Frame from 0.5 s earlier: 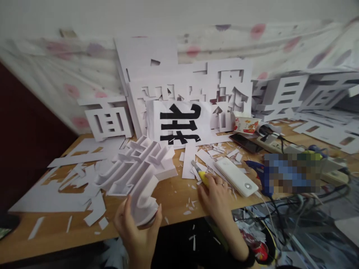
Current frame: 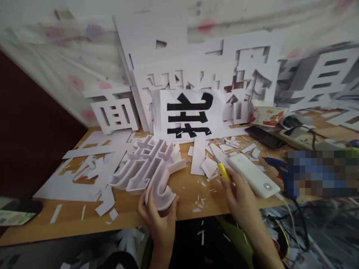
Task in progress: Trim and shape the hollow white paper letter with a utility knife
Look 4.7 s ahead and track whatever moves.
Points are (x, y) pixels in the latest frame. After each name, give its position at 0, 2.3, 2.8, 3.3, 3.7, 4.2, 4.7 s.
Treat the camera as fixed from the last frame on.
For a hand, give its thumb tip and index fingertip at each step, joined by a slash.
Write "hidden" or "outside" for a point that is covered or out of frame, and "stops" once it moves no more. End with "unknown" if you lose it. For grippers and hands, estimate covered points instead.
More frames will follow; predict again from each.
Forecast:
hollow white paper letter: (151, 168) (161, 161) (164, 160) (165, 160) (166, 160) (166, 162) (166, 164)
yellow utility knife: (224, 176) hidden hidden (200, 190) (201, 193) (189, 204) (188, 204)
left hand: (173, 197)/(153, 188) (173, 189)/(176, 190) (175, 187)/(178, 188) (180, 196)/(177, 188) (168, 202)/(169, 193) (166, 205)/(168, 193) (167, 205)/(168, 195)

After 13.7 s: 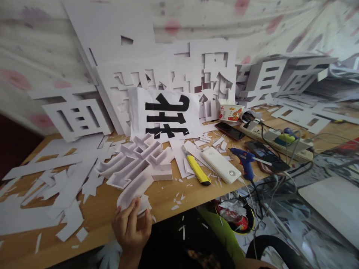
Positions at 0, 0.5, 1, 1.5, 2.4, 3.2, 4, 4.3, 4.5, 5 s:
yellow utility knife: (196, 168) (193, 164) (180, 184) (160, 213) (163, 209) stops

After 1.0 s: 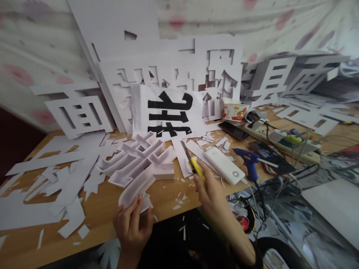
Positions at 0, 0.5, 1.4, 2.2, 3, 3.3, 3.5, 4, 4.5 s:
yellow utility knife: (182, 184) (162, 213) (164, 208) (164, 209) (166, 211) stops

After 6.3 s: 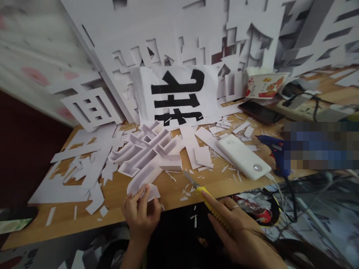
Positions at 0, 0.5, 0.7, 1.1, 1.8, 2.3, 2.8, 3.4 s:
yellow utility knife: (210, 203) (210, 156) (212, 155) (216, 161) stops
right hand: (213, 211)/(203, 187) (217, 163)/(213, 155) (218, 163)/(215, 156) (161, 190)/(155, 188) (156, 192)/(152, 188) (155, 192)/(152, 187) (154, 193)/(150, 186) (154, 191)/(151, 185)

